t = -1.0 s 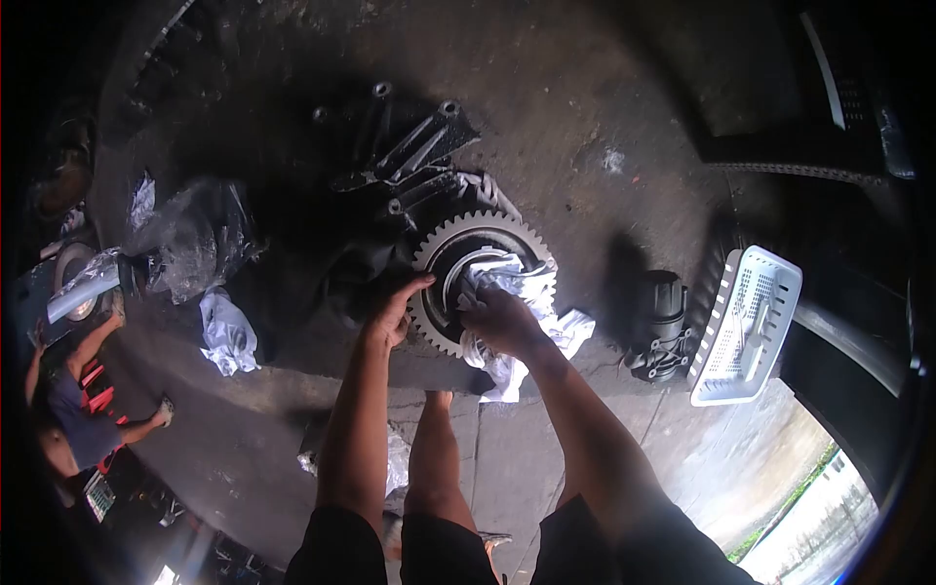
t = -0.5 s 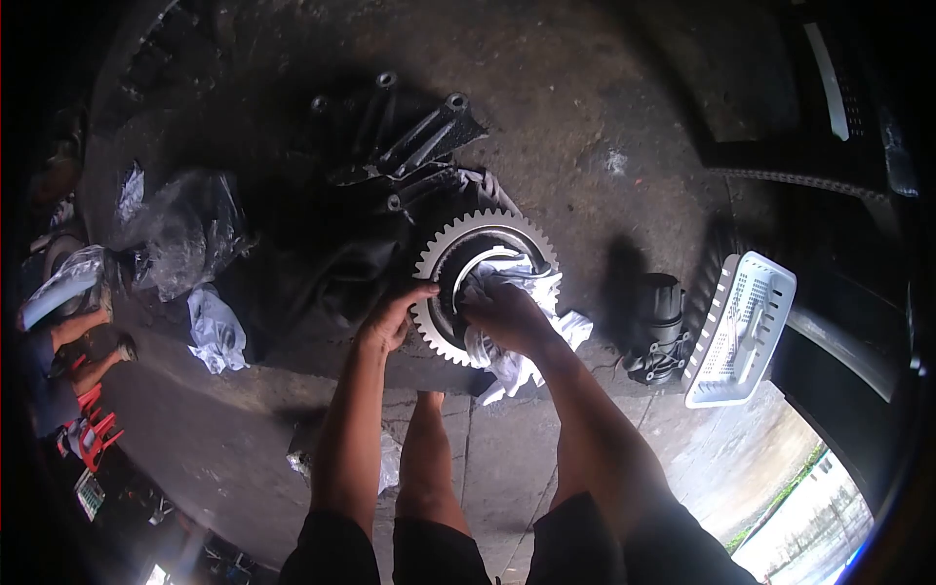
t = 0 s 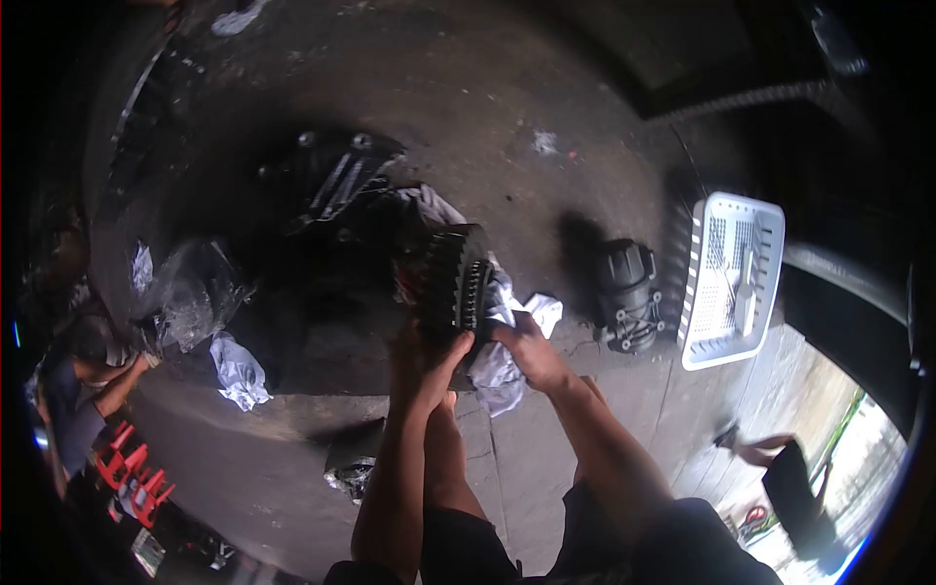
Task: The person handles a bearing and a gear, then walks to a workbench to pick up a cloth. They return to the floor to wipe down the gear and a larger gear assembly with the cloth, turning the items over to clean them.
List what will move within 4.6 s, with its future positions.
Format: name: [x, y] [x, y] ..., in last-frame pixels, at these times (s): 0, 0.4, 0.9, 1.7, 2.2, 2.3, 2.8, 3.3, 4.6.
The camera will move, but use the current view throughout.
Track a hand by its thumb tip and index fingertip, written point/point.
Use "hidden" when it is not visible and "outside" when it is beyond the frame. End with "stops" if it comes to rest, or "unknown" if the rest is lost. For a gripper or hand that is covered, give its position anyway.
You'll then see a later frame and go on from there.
large toothed metal gear: [455, 285] [471, 292] [475, 301] [459, 280] [458, 295] [457, 298] [460, 294] [441, 309] [408, 344]
white wiping cloth: [507, 339] [521, 334] [530, 316] [505, 274] [507, 277] [508, 276] [509, 351] [458, 265] [468, 515]
left hand: [464, 335]/[440, 318] [477, 333]/[452, 316] [475, 332]/[452, 318] [481, 335]/[467, 334] [473, 323]/[429, 300] [476, 325]/[431, 298] [492, 341]/[467, 316] [477, 334]/[434, 310] [394, 428]/[392, 395]
right hand: [489, 336]/[485, 331] [502, 342]/[495, 339] [532, 356]/[534, 321] [493, 319]/[492, 299] [500, 306]/[503, 294] [500, 311]/[504, 298] [524, 350]/[522, 355] [454, 267]/[462, 221] [472, 563]/[451, 514]

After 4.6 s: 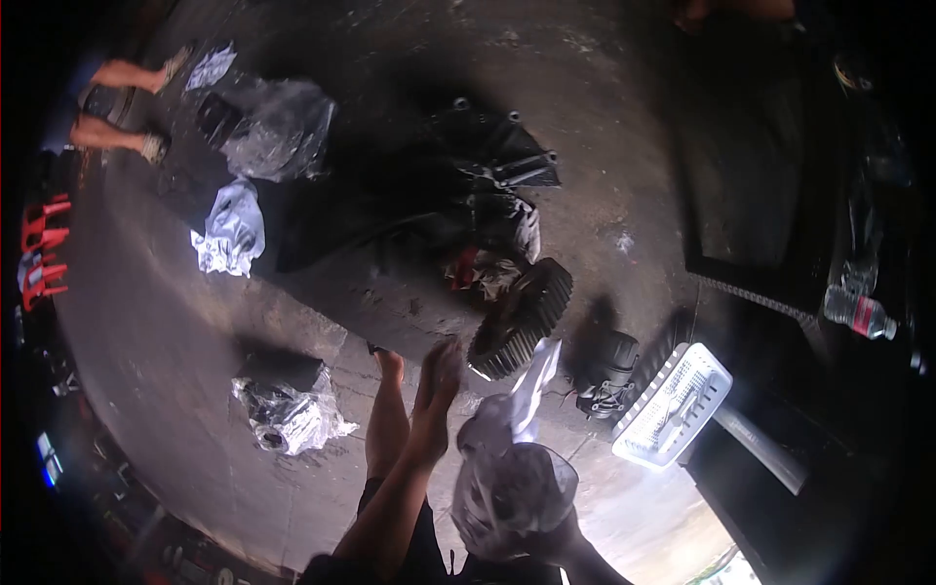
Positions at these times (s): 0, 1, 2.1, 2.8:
large toothed metal gear: [521, 317] [498, 303] stops
white wiping cloth: [509, 468] [477, 282] [472, 317] [465, 330]
left hand: [469, 374]/[466, 348] [519, 285]/[506, 247] [480, 331]/[486, 314] [468, 360]/[472, 336]
right hand: [486, 516]/[496, 464] [549, 284]/[561, 270] [532, 283]/[548, 261] [528, 286]/[538, 264]

